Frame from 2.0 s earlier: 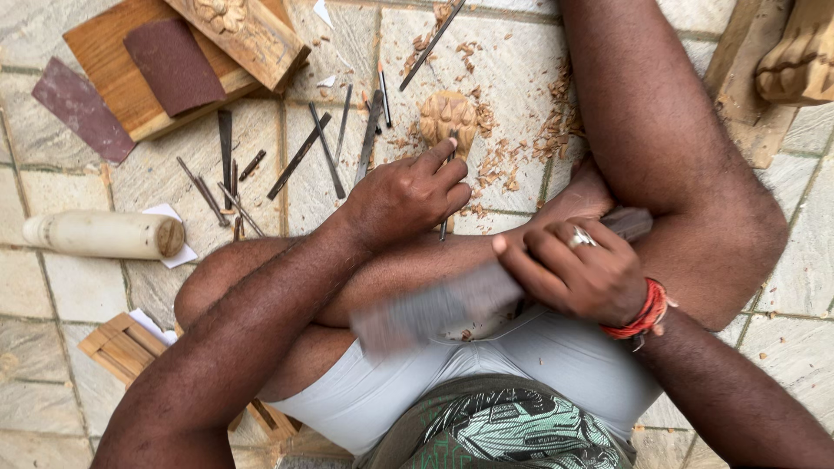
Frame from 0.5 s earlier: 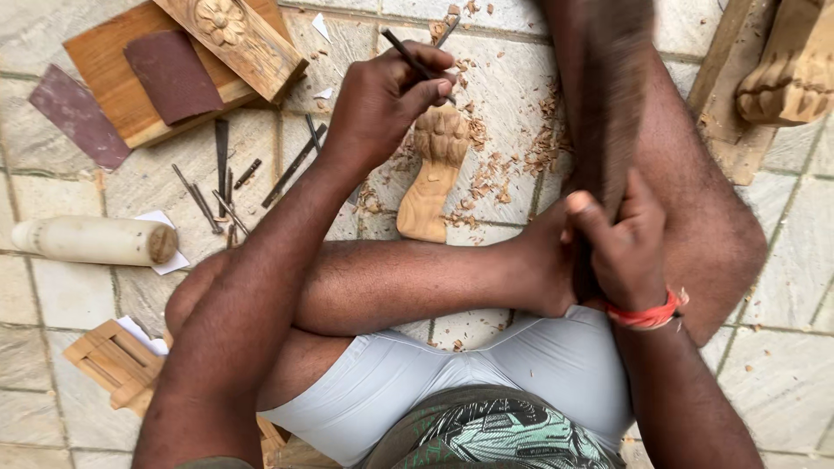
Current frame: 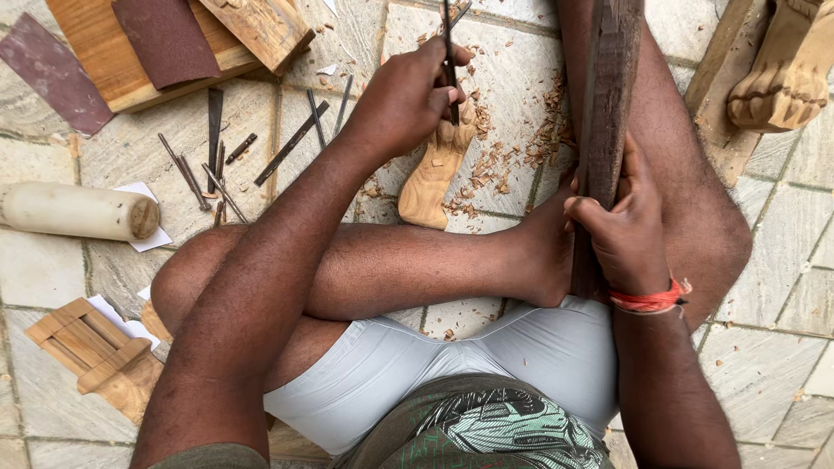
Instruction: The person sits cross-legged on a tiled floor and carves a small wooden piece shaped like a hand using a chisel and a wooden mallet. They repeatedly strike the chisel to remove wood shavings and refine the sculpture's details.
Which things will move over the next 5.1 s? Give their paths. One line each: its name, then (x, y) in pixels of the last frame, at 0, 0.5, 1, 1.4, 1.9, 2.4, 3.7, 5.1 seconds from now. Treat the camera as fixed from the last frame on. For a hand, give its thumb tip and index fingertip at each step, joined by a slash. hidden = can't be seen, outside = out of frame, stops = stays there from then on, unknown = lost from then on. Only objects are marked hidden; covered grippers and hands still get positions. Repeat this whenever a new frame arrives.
dark wooden mallet stick: (606, 130) (586, 50) (616, 33) (630, 40) (565, 57) (576, 67) (509, 100) (534, 89)
thin dark metal chisel: (450, 63) (475, 56) (470, 57) (469, 63) (463, 70) (468, 81) (465, 109) (475, 97)
left hand: (453, 88)/(457, 58) (460, 93)/(463, 67) (465, 96)/(460, 72) (463, 98)/(460, 76) (452, 100)/(456, 78) (450, 114)/(456, 86) (445, 125)/(457, 93) (464, 115)/(472, 101)
right hand: (575, 202)/(610, 128) (575, 108)/(604, 50) (587, 75)/(614, 39) (578, 65)/(608, 26) (586, 137)/(604, 28) (576, 148)/(619, 40) (536, 166)/(559, 98) (540, 165)/(573, 70)

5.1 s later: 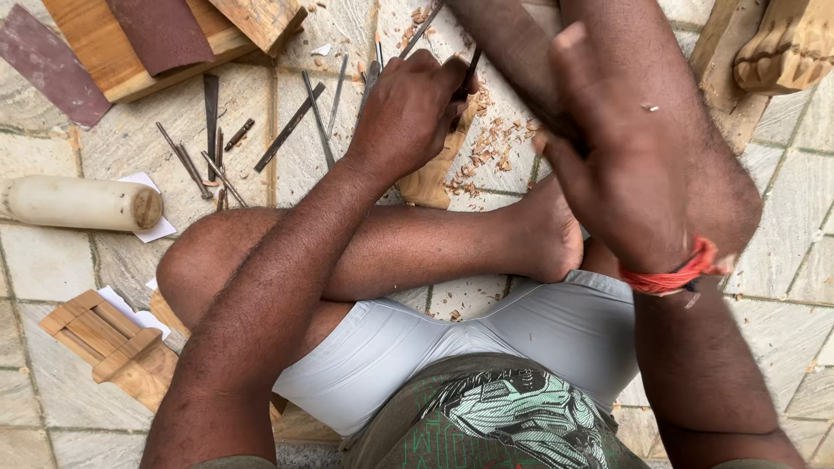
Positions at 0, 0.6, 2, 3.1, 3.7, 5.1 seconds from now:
dark wooden mallet stick: (528, 65) (552, 72) (560, 95) (566, 24) (556, 38) (465, 71)
thin dark metal chisel: (468, 78) (464, 78) (435, 52) (441, 56) (443, 51) (438, 94)
left hand: (457, 97)/(465, 82) (452, 99)/(457, 83) (441, 50)/(433, 18) (440, 69)/(434, 51) (438, 80)/(435, 58) (421, 94)/(430, 69)
right hand: (535, 144)/(567, 44) (573, 148)/(593, 36) (542, 145)/(589, 57) (535, 67)/(562, 7) (534, 89)/outside (517, 152)/(499, 55)

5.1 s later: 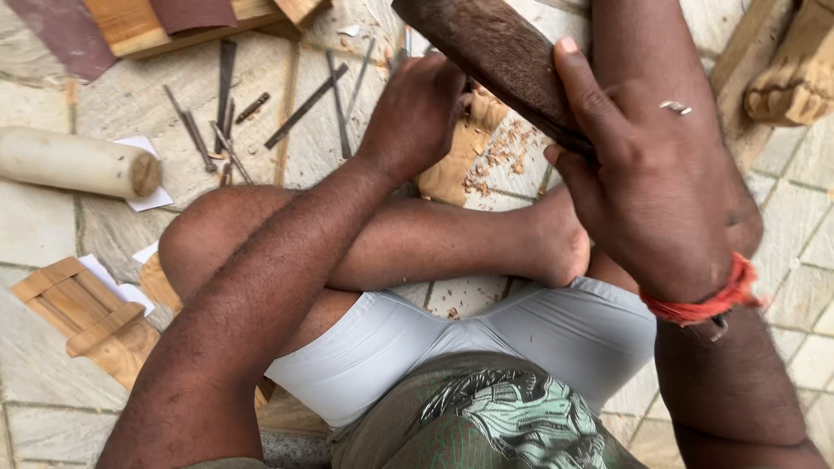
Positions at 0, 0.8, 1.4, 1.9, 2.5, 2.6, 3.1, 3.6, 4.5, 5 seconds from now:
dark wooden mallet stick: (521, 72) (554, 69) (534, 75) (580, 77) (625, 97) (632, 116) (583, 173) (577, 168) (566, 145) (561, 143)
thin dark metal chisel: (467, 91) (468, 84) (471, 89) (486, 77) (476, 79) (444, 90) (357, 106) (283, 120) stops
wide flat steel chisel: (397, 63) (397, 63) (397, 63) (397, 63) (397, 63) (397, 63) (397, 63) (410, 122) (465, 63) (470, 82)
left hand: (449, 89)/(463, 65) (455, 99)/(465, 75) (462, 110)/(463, 81) (470, 83)/(478, 72) (468, 117)/(459, 108) (433, 120)/(430, 119) (300, 139)/(289, 141) (375, 139)/(363, 129) (468, 68)/(470, 40) (457, 89)/(461, 72)
right hand: (557, 162)/(566, 60) (551, 144)/(594, 36) (548, 157)/(581, 48) (572, 140)/(612, 32) (616, 153)/(653, 58) (629, 165)/(656, 81) (565, 199)/(578, 137) (559, 194)/(581, 131) (551, 177)/(578, 114) (547, 172)/(576, 112)

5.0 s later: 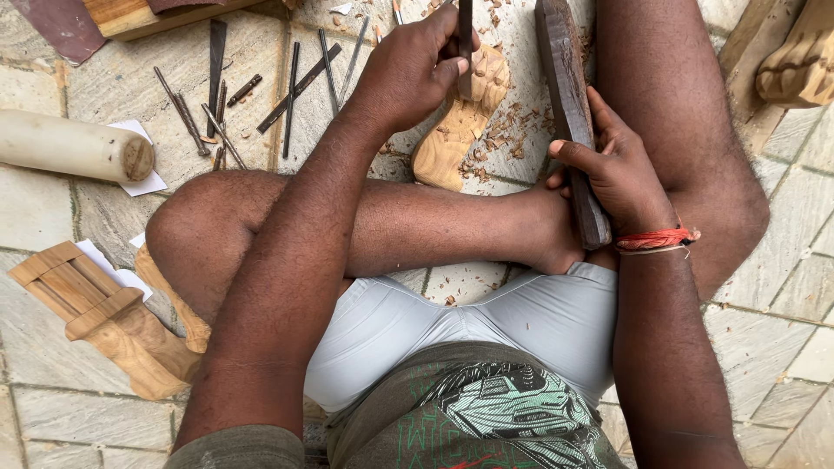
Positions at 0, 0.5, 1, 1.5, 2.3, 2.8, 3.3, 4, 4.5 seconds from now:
dark wooden mallet stick: (571, 120) (576, 119) (625, 115) (583, 47) (586, 54) (595, 58) (623, 67) (641, 76) (601, 77)
wide flat steel chisel: (465, 50) (455, 33) (462, 35) (472, 38) (477, 37) (487, 37) (495, 42) (493, 42) (500, 45)
left hand: (463, 63)/(467, 45) (459, 30)/(439, 14) (445, 26)/(427, 6) (456, 44)/(441, 26) (465, 52)/(449, 23) (468, 55)/(461, 26) (473, 62)/(471, 30) (474, 51)/(471, 24) (483, 61)/(480, 23)
right hand: (554, 150)/(588, 87) (561, 145)/(582, 88) (582, 150)/(651, 58) (548, 78)/(571, 38) (572, 76)/(589, 46) (570, 82)/(596, 58) (577, 80)/(597, 67) (610, 105)/(632, 80) (571, 105)/(608, 69)

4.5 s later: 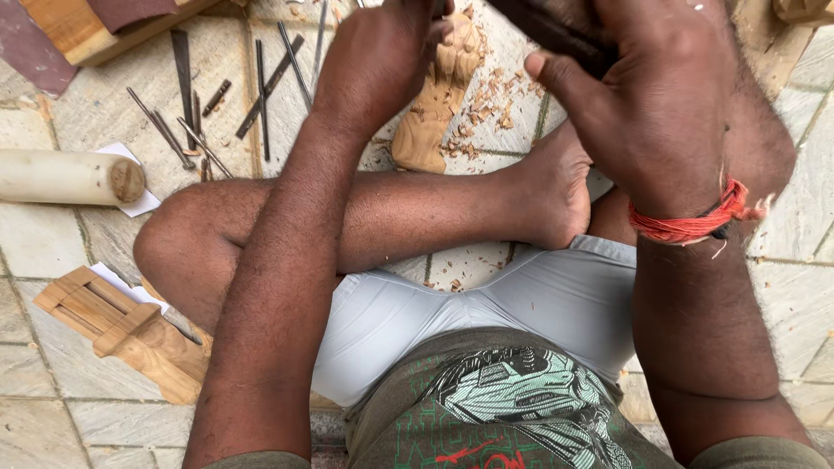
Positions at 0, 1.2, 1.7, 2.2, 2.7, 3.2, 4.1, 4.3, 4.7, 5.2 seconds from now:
dark wooden mallet stick: (567, 29) (602, 20) (579, 23) (550, 71) (574, 88) (569, 86) (571, 74) (505, 33) (399, 32) (438, 31)
wide flat steel chisel: (438, 13) (453, 17) (430, 22) (341, 12) (218, 148) (235, 135) (264, 112) stops
slender flared metal gouge: (296, 72) (296, 72) (296, 72) (296, 72) (296, 72) (304, 95) (380, 75) (386, 74) (401, 74) (403, 77)
left hand: (450, 26)/outside (452, 41)/(440, 8) (440, 36)/(423, 17) (353, 16)/(340, 5) (280, 104)/(273, 108) (320, 92)/(302, 96) (401, 62)/(392, 56) (404, 63)/(397, 60) (413, 71)/(405, 76) (412, 70)/(409, 67)
right hand: (539, 66)/(573, 18) (551, 58)/(579, 8) (561, 62)/(588, 9) (538, 127)/(552, 53) (551, 114)/(559, 63) (545, 106)/(555, 56) (533, 99)/outside (504, 105)/outside (457, 45)/(395, 7) (479, 52)/(414, 12)

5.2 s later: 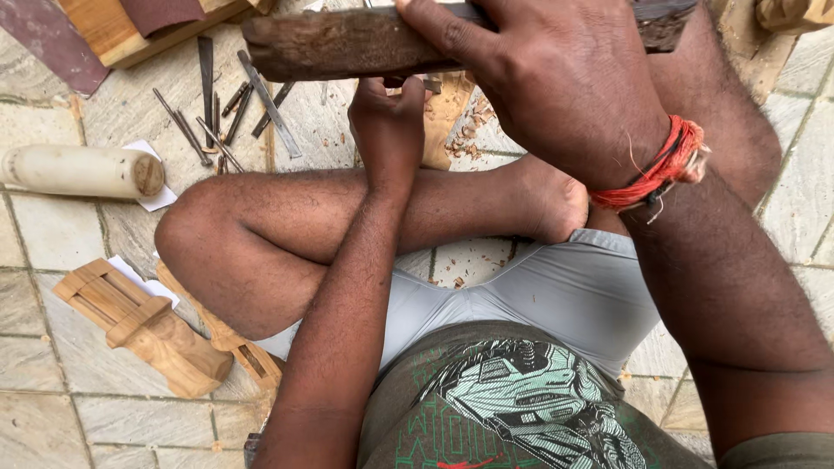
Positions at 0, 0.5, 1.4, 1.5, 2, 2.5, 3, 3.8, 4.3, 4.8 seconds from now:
dark wooden mallet stick: (443, 36) (564, 85) (574, 95) (576, 94) (574, 99) (578, 97) (571, 95) (565, 106) (587, 116) (584, 110)
slender flared metal gouge: (407, 83) (376, 57) (499, 98) (489, 103) (489, 102) (476, 100) (473, 103) (478, 104) (480, 104) (469, 106)
left hand: (413, 82)/(409, 80) (393, 47)/(381, 22) (544, 70)/(541, 79) (538, 67)/(539, 74) (539, 71)/(537, 85) (521, 63)/(525, 79) (521, 65)/(529, 75) (527, 69)/(532, 90) (554, 95)/(548, 108) (522, 75)/(522, 101)
right hand: (480, 56)/(422, 19) (542, 130)/(583, 41) (555, 147)/(562, 108) (557, 146)/(564, 107) (551, 147)/(562, 99) (546, 157)/(587, 94) (537, 174)/(602, 119) (533, 184)/(606, 121) (542, 178)/(607, 120) (532, 190)/(604, 136)

